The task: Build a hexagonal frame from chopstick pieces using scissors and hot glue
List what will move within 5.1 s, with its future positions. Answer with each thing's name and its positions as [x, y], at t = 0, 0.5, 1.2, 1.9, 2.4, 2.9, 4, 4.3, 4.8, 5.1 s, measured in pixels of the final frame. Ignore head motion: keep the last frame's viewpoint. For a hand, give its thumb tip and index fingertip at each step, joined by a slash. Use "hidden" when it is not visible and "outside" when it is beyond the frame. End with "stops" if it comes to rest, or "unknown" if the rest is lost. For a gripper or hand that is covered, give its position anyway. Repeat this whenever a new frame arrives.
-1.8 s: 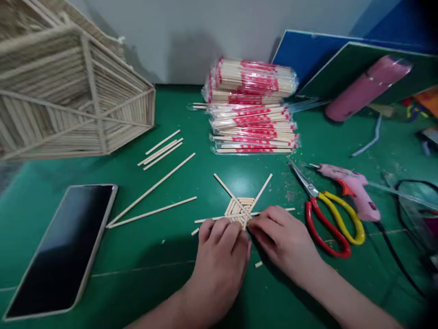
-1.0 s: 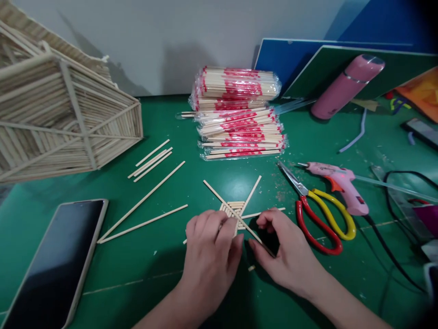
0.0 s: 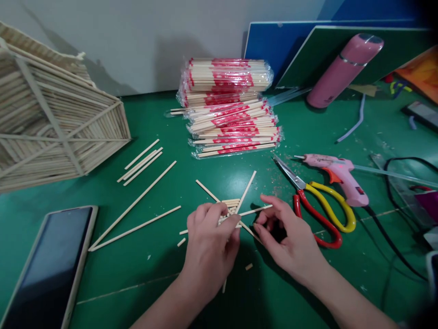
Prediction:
left hand: [233, 228]/[243, 222] [234, 231]/[238, 216] [227, 232]/[242, 214] [226, 233]/[242, 212] [233, 231]/[244, 217] [235, 228]/[244, 217] [239, 232]/[246, 219] [240, 235]/[247, 221] [237, 235]/[245, 221] [237, 233]/[245, 220]
right hand: [261, 227]/[259, 200] [250, 231]/[251, 198] [246, 228]/[250, 195] [247, 226]/[250, 193] [249, 228]/[251, 195] [249, 227]/[251, 194] [263, 226]/[267, 194] [264, 230]/[265, 197] [261, 230]/[261, 198] [257, 229]/[258, 197]

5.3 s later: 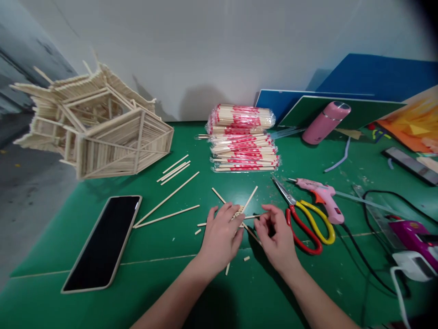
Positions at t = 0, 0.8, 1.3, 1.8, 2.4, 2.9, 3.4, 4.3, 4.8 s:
right hand: [258, 223]/[262, 210] [249, 231]/[248, 218] [247, 228]/[248, 220] [248, 227]/[249, 220] [248, 227]/[251, 223] stops

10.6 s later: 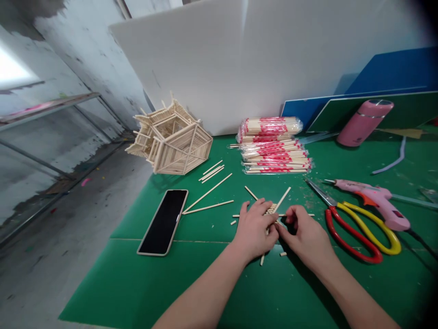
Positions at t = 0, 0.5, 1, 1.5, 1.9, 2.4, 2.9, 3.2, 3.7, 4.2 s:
right hand: [278, 222]/[287, 219] [278, 223]/[287, 220] [279, 222]/[286, 218] [278, 222]/[286, 220] [278, 222]/[285, 220] [280, 220]/[286, 217] [280, 219]/[286, 216] [280, 219]/[286, 217] [285, 218]/[291, 213] [311, 210]/[304, 208]

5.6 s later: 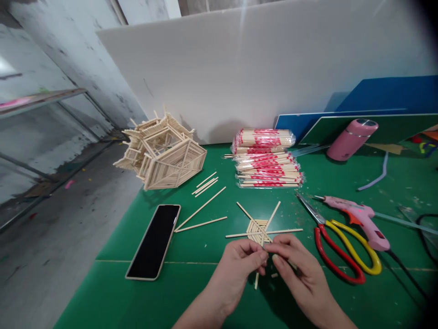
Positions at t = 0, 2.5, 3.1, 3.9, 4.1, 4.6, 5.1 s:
short chopstick offcut: hidden [306, 234] [273, 249] [269, 246] [271, 244] [272, 270] hidden
left hand: [270, 254]/[267, 259] [186, 260]/[182, 246] [273, 251]/[276, 259] [266, 247]/[269, 245] [260, 244]/[264, 247] [266, 253]/[270, 253] [283, 289]/[284, 272]
right hand: [277, 261]/[267, 250] [312, 237]/[308, 232] [283, 252]/[273, 244] [278, 248]/[271, 244] [283, 248]/[273, 240] [279, 270]/[274, 272] [329, 252]/[323, 239]

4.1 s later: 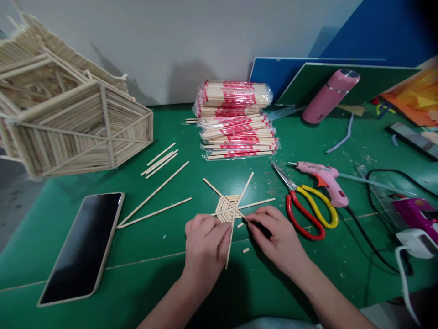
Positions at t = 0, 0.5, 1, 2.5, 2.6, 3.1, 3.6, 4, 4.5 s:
long wooden chopstick: [156, 212] [156, 212] [156, 212] [199, 223] [208, 230] [192, 234] [207, 232] [209, 229] [209, 228]
short chopstick offcut: [240, 225] [241, 251] hidden [238, 255] stops
short chopstick offcut: [246, 250] [244, 258] hidden [238, 277] stops
left hand: [228, 228]/[232, 229] [234, 236]/[239, 234] [252, 270]/[254, 250] [198, 227]/[206, 216] [218, 234]/[226, 221] [214, 229]/[219, 220] [228, 229]/[230, 225] [227, 227]/[230, 224] [225, 223]/[231, 220]
right hand: [253, 226]/[243, 219] [249, 250]/[243, 253] [300, 224]/[295, 211] [284, 218]/[280, 203] [268, 224]/[259, 207] [297, 212]/[290, 202] [287, 210]/[282, 200] [255, 216]/[246, 210] [251, 222]/[244, 216]

